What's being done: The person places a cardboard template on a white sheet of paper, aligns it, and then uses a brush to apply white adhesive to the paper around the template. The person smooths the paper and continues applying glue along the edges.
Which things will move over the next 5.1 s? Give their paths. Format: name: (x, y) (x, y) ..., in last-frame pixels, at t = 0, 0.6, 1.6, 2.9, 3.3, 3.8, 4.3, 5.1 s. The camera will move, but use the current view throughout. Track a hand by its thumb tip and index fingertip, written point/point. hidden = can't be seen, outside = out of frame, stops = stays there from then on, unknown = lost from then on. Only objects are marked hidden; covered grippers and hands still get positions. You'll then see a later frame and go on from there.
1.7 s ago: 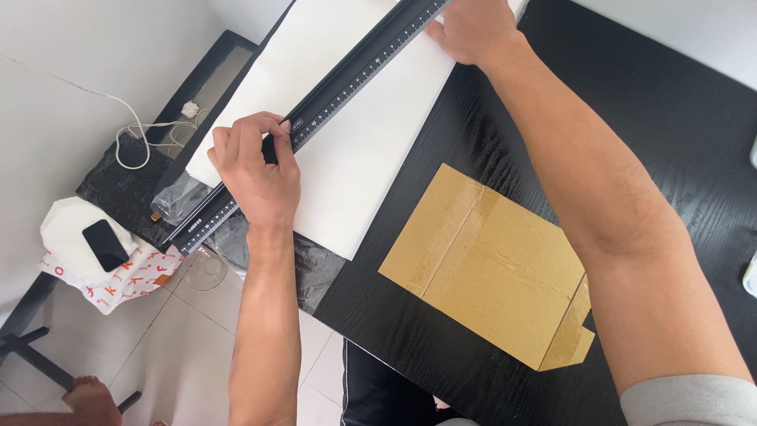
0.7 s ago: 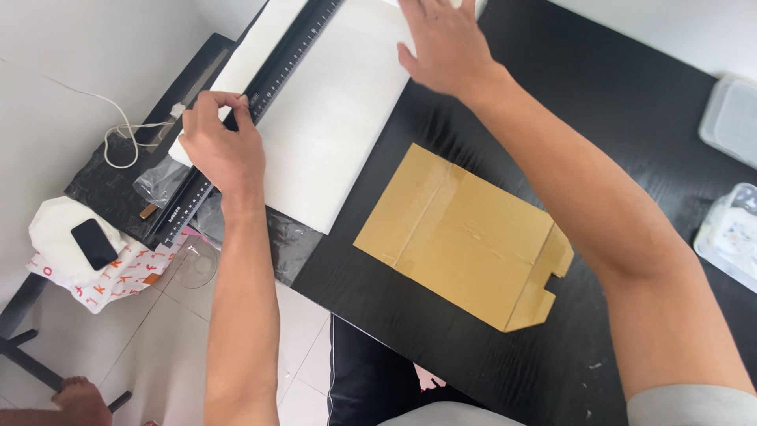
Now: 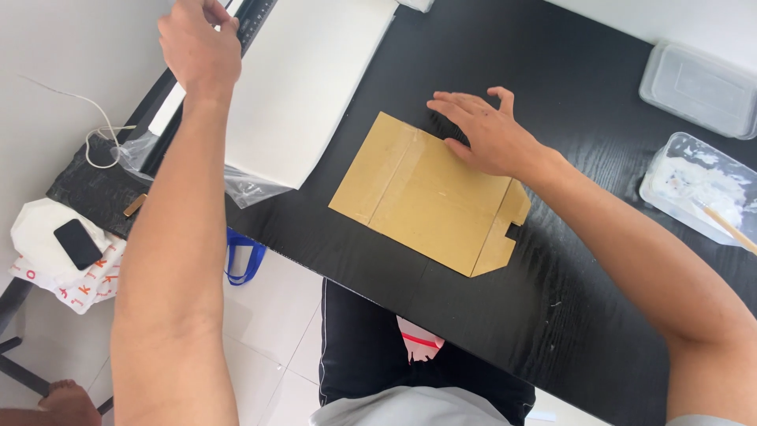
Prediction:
brown cardboard template: (428, 195) (428, 193) (428, 192) (442, 181) stops
single white paper sheet: hidden hidden hidden hidden (277, 98) (273, 100) (297, 131) (411, 186)
black ruler: (242, 30) (229, 32) (255, 1) (231, 67) (217, 67) (210, 69) (217, 61) (231, 84)
white paper stack on plastic wrap: (290, 77) (288, 77) (299, 80) (274, 105) stops
left hand: (226, 28)/(222, 23) (200, 17)/(196, 9) (229, 5)/(227, 5) (168, 123)/(169, 119) (158, 115)/(160, 112) (153, 109)/(156, 108) (151, 110)/(154, 107) (420, 306)/(424, 269)
right hand: (452, 139)/(431, 106) (462, 142)/(445, 132) (405, 173)/(395, 162) (307, 204)/(295, 170) (307, 192)/(294, 173) (303, 175)/(299, 175) (364, 216)/(363, 211) (484, 294)/(480, 293)

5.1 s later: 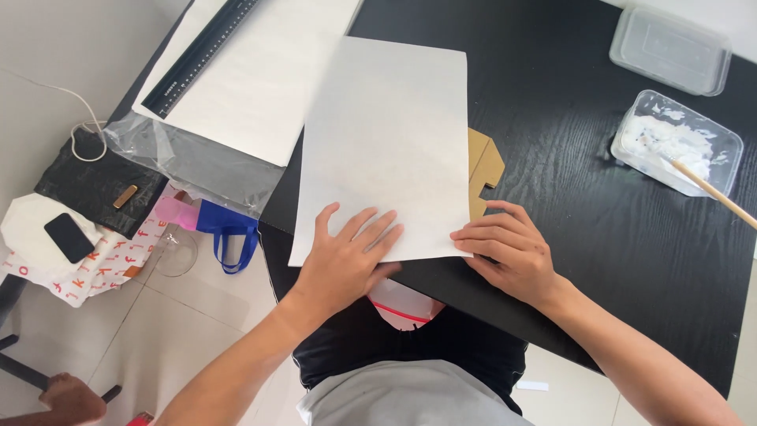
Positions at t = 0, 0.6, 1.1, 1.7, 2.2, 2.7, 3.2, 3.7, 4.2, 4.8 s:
brown cardboard template: (483, 163) (483, 196) (546, 272) (570, 162) (424, 148) (429, 141) stops
single white paper sheet: (386, 151) (382, 145) (391, 125) (414, 206) (452, 206) (440, 238) stops
left hand: (400, 266)/(402, 230) (342, 225)/(364, 208) (348, 212)/(377, 193) (393, 220)/(395, 199) (392, 210)/(393, 202) (380, 175)/(384, 161) (383, 176)/(388, 160) stops
right hand: (458, 248)/(454, 246) (474, 293)/(477, 228) (625, 358)/(586, 340) (611, 322)/(600, 261) (429, 237)/(430, 202) (469, 162)/(477, 132) (468, 165)/(472, 134) (474, 162)/(472, 136) (475, 162)/(473, 138) (480, 158)/(477, 138)

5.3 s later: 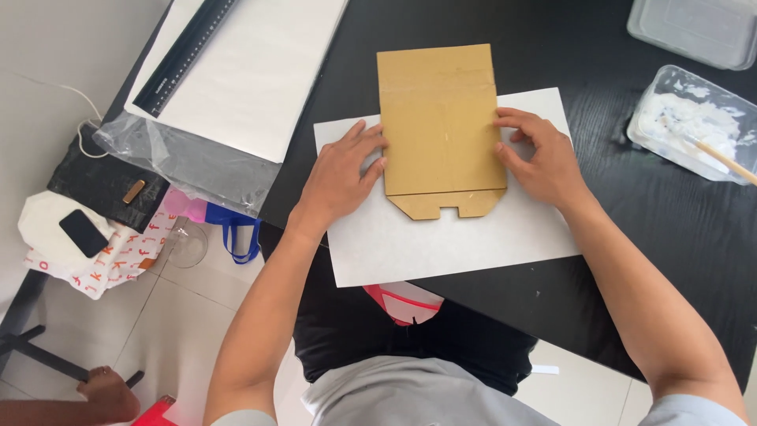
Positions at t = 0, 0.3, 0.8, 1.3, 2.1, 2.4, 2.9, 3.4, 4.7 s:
left hand: (386, 160)/(390, 148) (386, 151)/(384, 155) (384, 152)/(390, 142) (388, 154)/(387, 154) (385, 148)/(388, 152) (385, 145)/(392, 139) (387, 148)/(393, 146) (387, 148)/(394, 147) (394, 153)/(394, 147)
right hand: (497, 146)/(495, 126) (496, 134)/(493, 113) (512, 138)/(506, 120) (508, 139)/(502, 125) (506, 139)/(503, 127) (510, 133)/(506, 118) stops

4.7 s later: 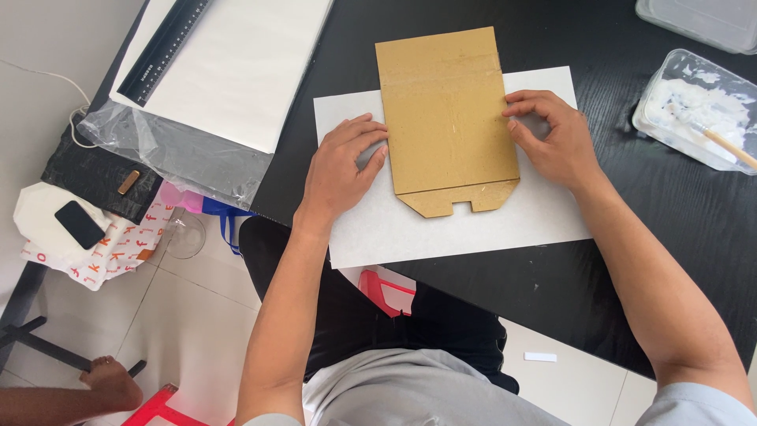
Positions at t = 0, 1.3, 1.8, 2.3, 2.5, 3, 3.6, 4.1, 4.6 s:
brown cardboard template: (447, 121) (448, 121) (454, 118) (449, 122) (448, 121) (444, 123) (445, 122) (445, 124) (463, 129)
left hand: (389, 144)/(390, 137) (388, 147)/(389, 138) (388, 151)/(389, 137) (387, 148)/(382, 135) (387, 149)/(383, 135) (377, 156)/(382, 135) (377, 157)/(381, 136) (373, 152)/(380, 137) (365, 173)/(344, 137)

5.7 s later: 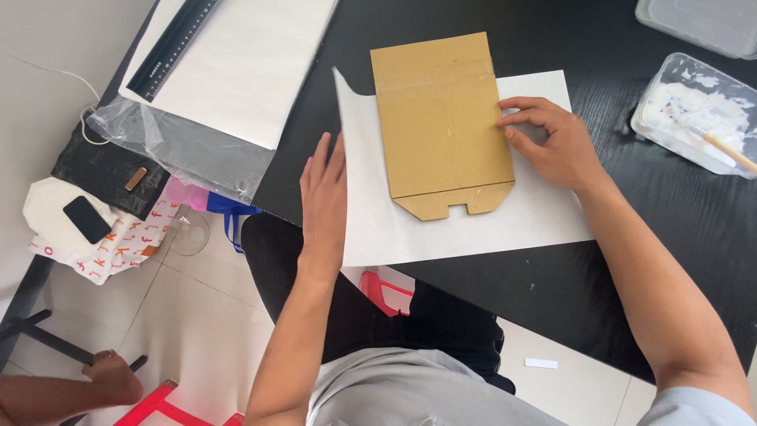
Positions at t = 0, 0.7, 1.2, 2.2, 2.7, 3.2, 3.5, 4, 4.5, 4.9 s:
single white paper sheet: (452, 227) (463, 228) (453, 178) (453, 182) (452, 179) (452, 226) stops
left hand: (368, 171)/(370, 138) (394, 144)/(383, 114) (427, 145)/(403, 111) (450, 156)/(443, 118) (446, 147)/(441, 113) (530, 294)/(545, 264) (400, 175)/(392, 147) (400, 171)/(390, 147) (392, 173)/(382, 148) (365, 190)/(333, 148)
right hand: (510, 129)/(499, 123) (509, 129)/(500, 123) (508, 130)/(499, 124) (505, 138)/(497, 124) (505, 134)/(496, 124) (506, 137)/(495, 124) (507, 135)/(499, 124) (507, 133)/(499, 125) (507, 132)/(498, 124) (519, 122)/(514, 110)

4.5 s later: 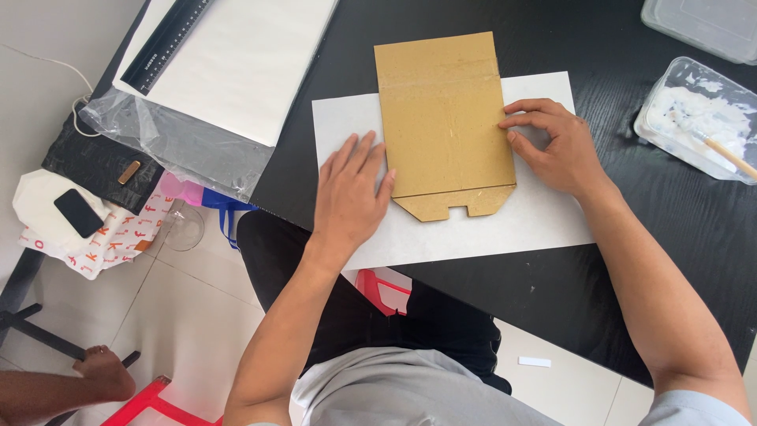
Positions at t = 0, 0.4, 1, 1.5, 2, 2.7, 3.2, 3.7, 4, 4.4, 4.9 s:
single white paper sheet: (453, 227) (453, 227) (455, 229) (451, 172) (452, 173) (454, 173) stops
left hand: (394, 172)/(384, 147) (366, 189)/(334, 145) (326, 147)/(338, 129) (415, 176)/(419, 135) (428, 194)/(438, 147) (430, 196)/(439, 149) (433, 195)/(442, 149) stops
right hand: (511, 133)/(502, 125) (523, 123)/(518, 110) (536, 114)/(530, 105) (535, 115)/(528, 107) (534, 116)/(525, 110) (494, 159)/(487, 135) (501, 156)/(492, 129) (548, 128)/(584, 72) (550, 130)/(553, 129) (466, 165)/(471, 154) (439, 189)/(439, 138)

